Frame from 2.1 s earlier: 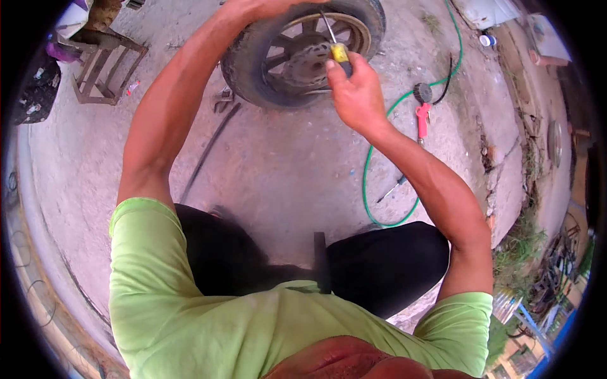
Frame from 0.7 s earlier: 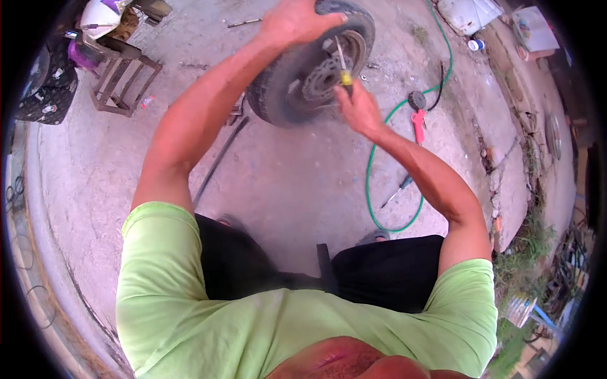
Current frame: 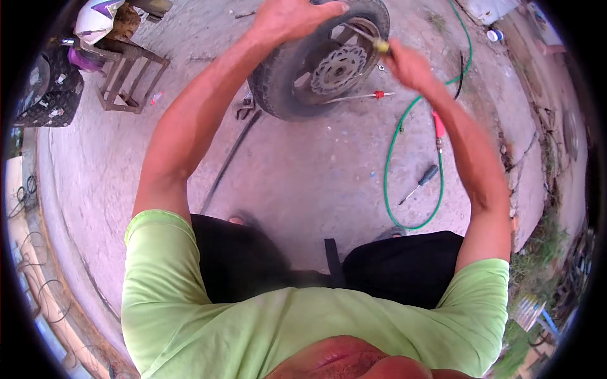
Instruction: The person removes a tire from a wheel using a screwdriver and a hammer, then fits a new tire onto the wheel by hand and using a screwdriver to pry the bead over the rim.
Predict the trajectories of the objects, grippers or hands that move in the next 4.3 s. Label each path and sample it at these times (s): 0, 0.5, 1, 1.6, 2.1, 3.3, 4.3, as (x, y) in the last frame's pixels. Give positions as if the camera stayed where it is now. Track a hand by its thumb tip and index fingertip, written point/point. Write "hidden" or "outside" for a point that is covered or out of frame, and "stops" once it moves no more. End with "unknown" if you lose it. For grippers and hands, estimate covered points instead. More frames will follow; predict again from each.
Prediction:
motorcycle wheel with black tire: (321, 57) (323, 56) (314, 56) (308, 53) (306, 60) (298, 53) (325, 58)
yellow and black handled screwdriver: (378, 44) (380, 38) (358, 55) (339, 120) (406, 46) (381, 34) (360, 69)
left hand: (339, 2)/outside outside outside outside (318, 10)/outside (310, 25)/outside (339, 13)/outside
right hand: (378, 55)/(384, 48) (386, 52)/(392, 42) (353, 65)/(361, 62) (339, 136)/(342, 133) (414, 58)/(410, 46) (389, 36)/(394, 42) (351, 75)/(356, 75)

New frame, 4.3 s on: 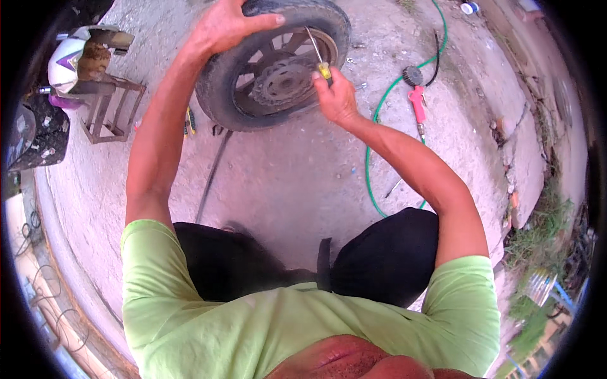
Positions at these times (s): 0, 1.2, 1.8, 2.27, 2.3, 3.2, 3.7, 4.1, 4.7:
motorcycle wheel with black tire: (275, 66) (253, 74) (252, 78) (256, 78) (254, 78) (252, 77) (242, 77) stops
yellow and black handled screwdriver: (322, 67) (337, 40) (343, 50) (301, 90) (301, 90) (359, 67) (355, 51) (346, 40) (330, 31)
left hand: (277, 18)/outside (251, 28)/(238, 2) (248, 39)/(236, 8) (257, 39)/(246, 4) (260, 40)/(249, 3) (251, 46)/(240, 6) (242, 47)/(228, 8) (240, 51)/(228, 9) (236, 40)/(222, 9)
right hand: (312, 75)/(320, 73) (345, 52)/(349, 41) (351, 68)/(358, 57) (293, 117)/(299, 116) (297, 113)/(303, 109) (368, 78)/(375, 85) (365, 56)/(378, 71) (353, 41)/(360, 52) (334, 40)/(350, 48)

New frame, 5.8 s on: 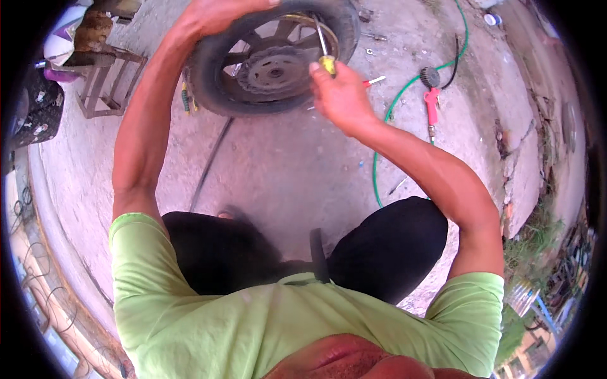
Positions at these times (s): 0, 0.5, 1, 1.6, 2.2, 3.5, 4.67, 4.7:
motorcycle wheel with black tire: (273, 54) (279, 56) (252, 65) (257, 71) (282, 53) (295, 54) (276, 35) (277, 35)
yellow and black handled screwdriver: (326, 62) (340, 64) (385, 29) (352, 38) (340, 2) (384, 18) (340, 2) (342, 6)
left hand: outside (288, 5)/outside (257, 13)/outside (234, 66)/(219, 10) (253, 53)/(233, 3) (283, 29)/outside (273, 10)/outside (274, 10)/outside
right hand: (311, 68)/(316, 77) (332, 70)/(341, 65) (389, 31)/(393, 25) (346, 31)/(336, 35) (342, 1)/outside (399, 18)/(392, 13) (341, 1)/(352, 1) (343, 11)/(355, 17)

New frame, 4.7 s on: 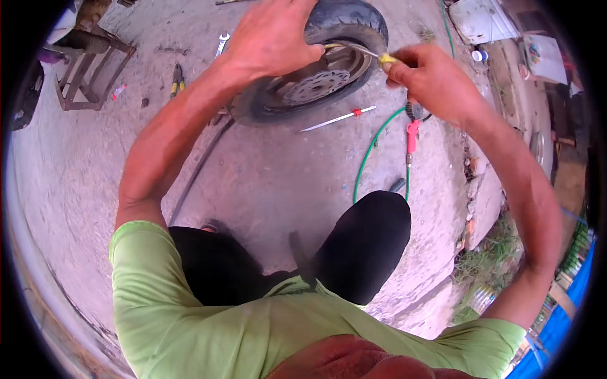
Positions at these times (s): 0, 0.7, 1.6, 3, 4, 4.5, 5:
motorcycle wheel with black tire: (313, 68) (309, 71) (300, 75) (323, 88) (317, 87) stops
yellow and black handled screwdriver: (384, 59) (343, 80) (415, 106) (401, 102) (370, 112) (392, 104) (410, 108)
left hand: (318, 41)/outside (337, 22)/outside (298, 36)/(273, 2) (345, 67)/(325, 13) (343, 53)/(316, 4) (336, 66)/(317, 11) (340, 60)/(319, 8)
right hand: (386, 66)/(390, 71) (338, 89)/(342, 88) (417, 117)/(423, 97) (404, 109)/(406, 107) (362, 119)/(365, 110) (403, 119)/(398, 102) (418, 122)/(412, 108)

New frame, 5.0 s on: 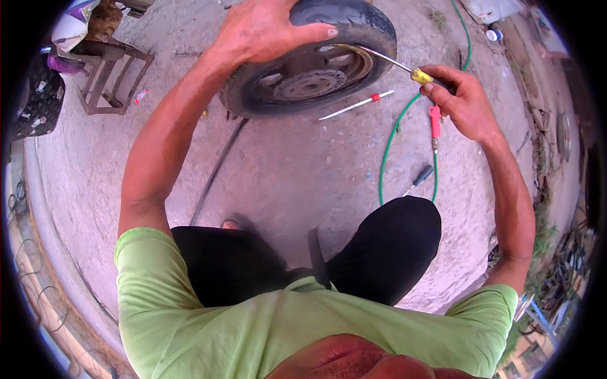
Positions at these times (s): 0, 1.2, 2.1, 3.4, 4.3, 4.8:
motorcycle wheel with black tire: (309, 61) (311, 62) (300, 66) (294, 73) (292, 73) (319, 56)
yellow and black handled screwdriver: (418, 75) (406, 59) (396, 69) (381, 76) (348, 208) (348, 208)
left hand: (328, 28)/outside (331, 29)/outside (312, 9)/outside (295, 32)/outside (281, 42)/outside (348, 106)/(352, 89)
right hand: (429, 88)/(421, 76) (414, 71)/(410, 58) (391, 75)/(402, 73) (377, 73)/(372, 85) (359, 49)/(357, 8) (368, 44)/(376, 32)

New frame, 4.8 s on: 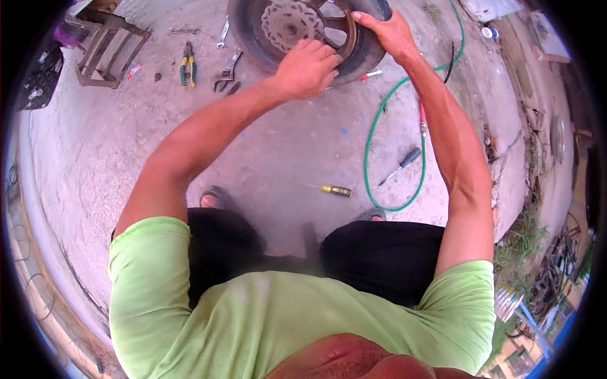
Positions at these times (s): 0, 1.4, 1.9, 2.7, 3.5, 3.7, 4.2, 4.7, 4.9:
motorcycle wheel with black tire: (308, 27) (351, 60) (352, 54) (287, 10) (283, 16) (286, 12) (281, 17) (293, 26) (318, 29)
left hand: (334, 75)/(339, 59) (382, 65)/(384, 48) (383, 52)/(383, 33) outside/(272, 6) outside outside outside outside outside
right hand: (355, 14)/(365, 9) (396, 82)/(383, 86) (403, 70)/(389, 78) outside/(315, 0) outside outside outside outside outside

